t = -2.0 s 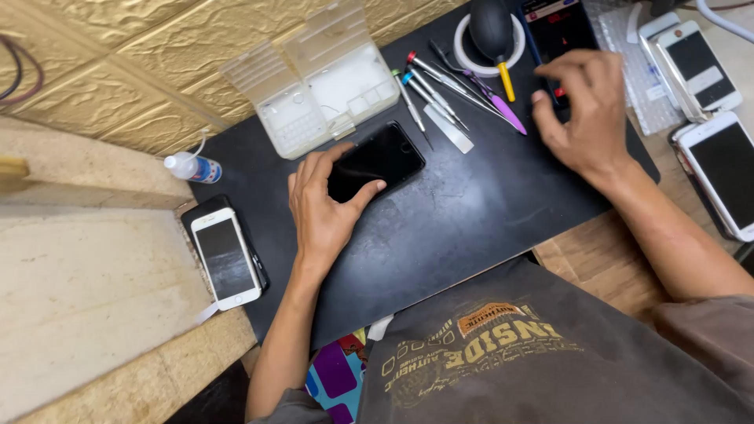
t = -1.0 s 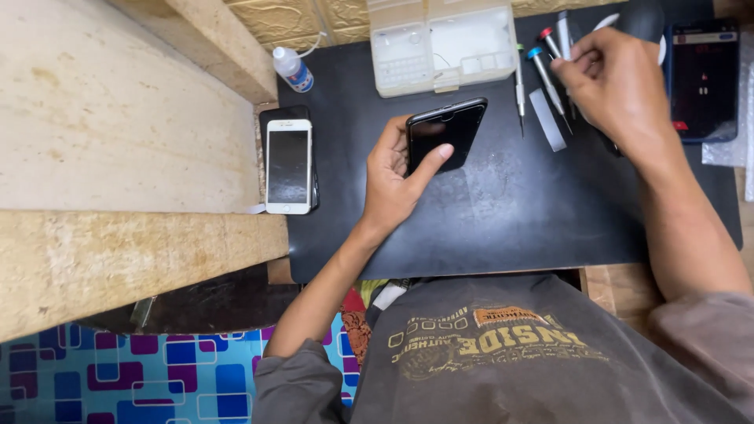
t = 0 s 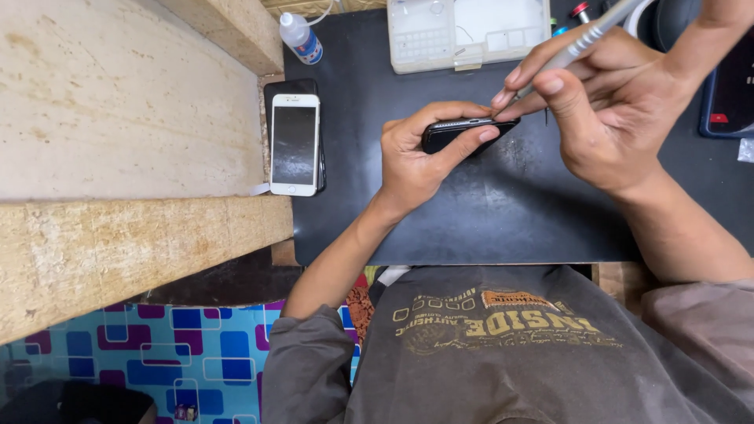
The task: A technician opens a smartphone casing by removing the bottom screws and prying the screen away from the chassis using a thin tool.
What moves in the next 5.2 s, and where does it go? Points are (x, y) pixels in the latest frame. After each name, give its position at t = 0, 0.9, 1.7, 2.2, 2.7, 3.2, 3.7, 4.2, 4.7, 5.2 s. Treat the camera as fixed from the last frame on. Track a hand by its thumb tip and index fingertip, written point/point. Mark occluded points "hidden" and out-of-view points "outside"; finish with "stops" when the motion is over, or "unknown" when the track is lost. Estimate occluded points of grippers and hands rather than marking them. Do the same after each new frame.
black smartphone: (468, 134) (459, 134) (467, 134) (467, 132) (466, 133) (464, 133) (467, 131) (482, 183) (484, 184) (469, 142)
silver screwdriver with black cap: (574, 51) (516, 72) (526, 67) (534, 60) (537, 59) (538, 57) (547, 54) (527, 46) (503, 87) (572, 41)
left hand: (491, 133)/(481, 113) (490, 135)/(480, 113) (490, 131)/(482, 110) (489, 130)/(481, 111) (489, 131)/(481, 109) (489, 131)/(478, 110) (489, 130)/(480, 109) (509, 185)/(492, 170) (512, 190)/(493, 173) (499, 144)/(488, 127)
right hand: (540, 71)/outside (484, 101)/(568, 21) (536, 72)/(587, 11) (525, 80)/outside (523, 75)/outside (503, 81)/(676, 0) (509, 66)/(514, 97) (498, 69)/(519, 47) (487, 86)/(488, 80) (542, 44)/(555, 44)

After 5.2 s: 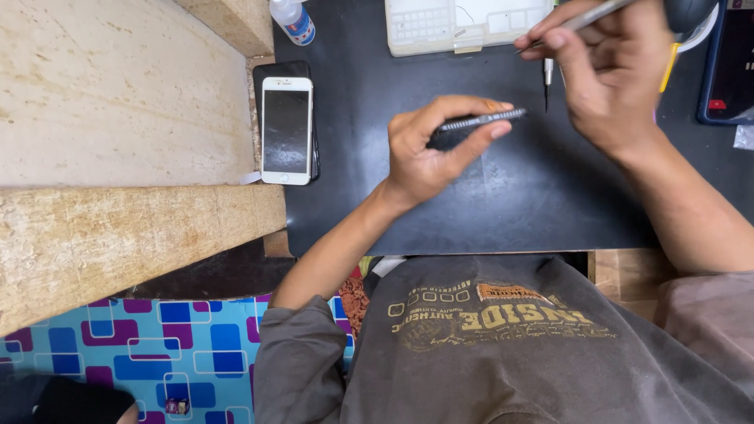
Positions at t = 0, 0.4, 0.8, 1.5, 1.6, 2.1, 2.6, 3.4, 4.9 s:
silver screwdriver with black cap: (583, 20) (551, 49) (550, 46) (538, 54) (515, 67) (513, 56) (519, 54) (519, 50) (520, 46)
left hand: (505, 129)/(494, 112) (494, 121)/(481, 98) (493, 122)/(480, 98) (495, 124)/(481, 102) (482, 116)/(472, 104) (490, 119)/(478, 102) (490, 121)/(478, 103) (489, 122)/(478, 100) (492, 121)/(479, 95)
right hand: (551, 23)/(565, 24) (525, 69)/outside (514, 68)/(707, 0) (505, 76)/outside (472, 110)/(568, 4) (517, 70)/outside (527, 64)/outside (489, 89)/outside (487, 66)/outside

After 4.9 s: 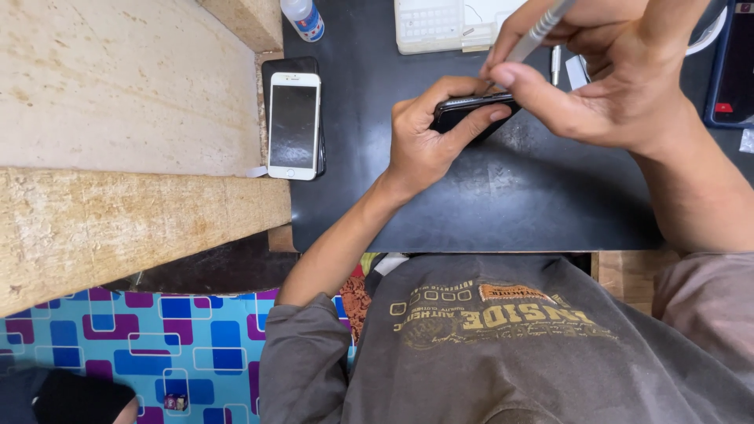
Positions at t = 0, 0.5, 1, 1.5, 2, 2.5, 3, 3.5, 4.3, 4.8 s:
black smartphone: (475, 114) (477, 113) (473, 114) (467, 115) (465, 114) (465, 114) (463, 112) (461, 114) (513, 168) (516, 168)
silver screwdriver with black cap: (534, 37) (530, 36) (505, 58) (475, 89) (473, 90) (483, 76) (469, 94) (462, 95) (502, 74) (506, 71)
left hand: (501, 115)/(489, 89) (499, 113)/(485, 93) (501, 110)/(492, 88) (487, 108)/(483, 90) (488, 108)/(485, 99) (497, 109)/(491, 87) (487, 108)/(485, 89) (486, 107)/(485, 91) (540, 182)/(528, 159) (540, 181)/(530, 158)
right hand: (499, 59)/outside (511, 50)/outside (496, 74)/(491, 63) (489, 101)/(488, 80) (488, 104)/(495, 75) (497, 91)/(494, 78) (491, 98)/(498, 77) (486, 92)/(519, 78) (497, 72)/(506, 57) (514, 72)/(508, 61)

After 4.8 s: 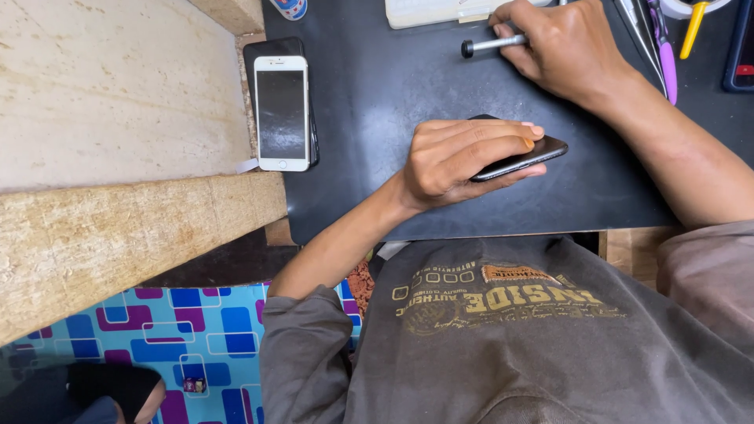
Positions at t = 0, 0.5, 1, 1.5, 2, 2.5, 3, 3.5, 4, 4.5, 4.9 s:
black smartphone: (516, 153) (509, 144) (480, 100) stops
silver screwdriver with black cap: (504, 42) (540, 18) outside outside stops
thin flat metal pry tool: (589, 55) (589, 55) (589, 55) (589, 55) (584, 48) (586, 53) (581, 85) (635, 102) (593, 131) (570, 133) (563, 138)
left hand: (543, 166)/(531, 142) (537, 155)/(522, 130) (506, 103)/(496, 85) (504, 100)/(493, 83) (501, 92)/(492, 75) stops
right hand: (514, 41)/(506, 30) (535, 25)/(525, 21) (619, 7)/outside (613, 30)/(623, 18) (595, 73)/(610, 64) (605, 80)/(612, 64) (568, 102)/(559, 83) (560, 78)/(580, 77) (548, 88)/(551, 82) (549, 79)/(542, 79) (551, 83)/(539, 84)

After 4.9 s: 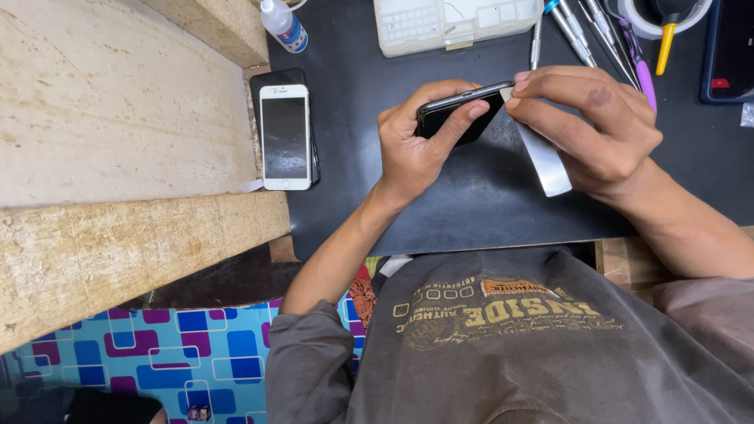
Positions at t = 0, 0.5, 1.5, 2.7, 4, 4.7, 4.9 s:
thin flat metal pry tool: (538, 147) (547, 150) hidden (557, 85) (549, 144) (570, 99) (562, 87)
left hand: (480, 108)/(473, 93) (482, 110)/(474, 94) (484, 110)/(472, 96) (497, 87)/(458, 79) (493, 102)/(465, 91) stops
right hand: (523, 99)/(514, 100) (514, 100)/(508, 98) (501, 104)/(497, 95) (497, 90)/(501, 92) (517, 100)/(510, 98) (511, 104)/(504, 97) (512, 106)/(497, 95)

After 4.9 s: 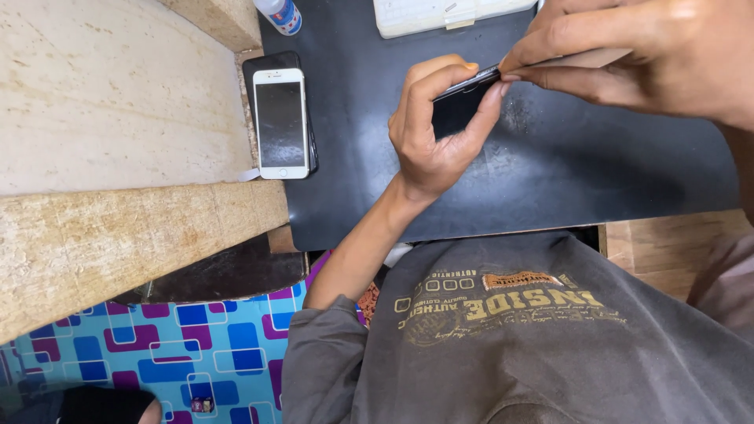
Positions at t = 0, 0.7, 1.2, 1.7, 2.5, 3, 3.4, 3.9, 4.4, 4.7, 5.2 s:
black smartphone: (465, 101) (468, 95) (475, 97) (475, 97) (469, 109) (468, 111) (481, 87) (487, 90) (480, 96) stops
thin flat metal pry tool: (575, 60) (628, 72) (573, 133) (569, 133) (586, 87) (556, 50) (576, 74) (602, 106) (573, 119) (567, 112) (575, 107)
left hand: (500, 84)/(468, 71) (493, 82)/(473, 60) (491, 86)/(492, 70) (494, 90)/(490, 72) (504, 94)/(485, 76) (526, 105)/(469, 80) (516, 67)/(470, 61) (504, 94)/(512, 42) (460, 82)/(512, 38) (460, 82)/(511, 25) (460, 83)/(518, 36)
right hand: (520, 83)/(504, 72) (543, 54)/(540, 55) (530, 82)/(525, 80) (529, 80)/(520, 78) (530, 91)/(509, 78) (521, 84)/(500, 80) (537, 48)/(537, 42) (543, 70)/(559, 73) (530, 88)/(527, 80) (522, 73)/(519, 72) (537, 55)/(516, 66)

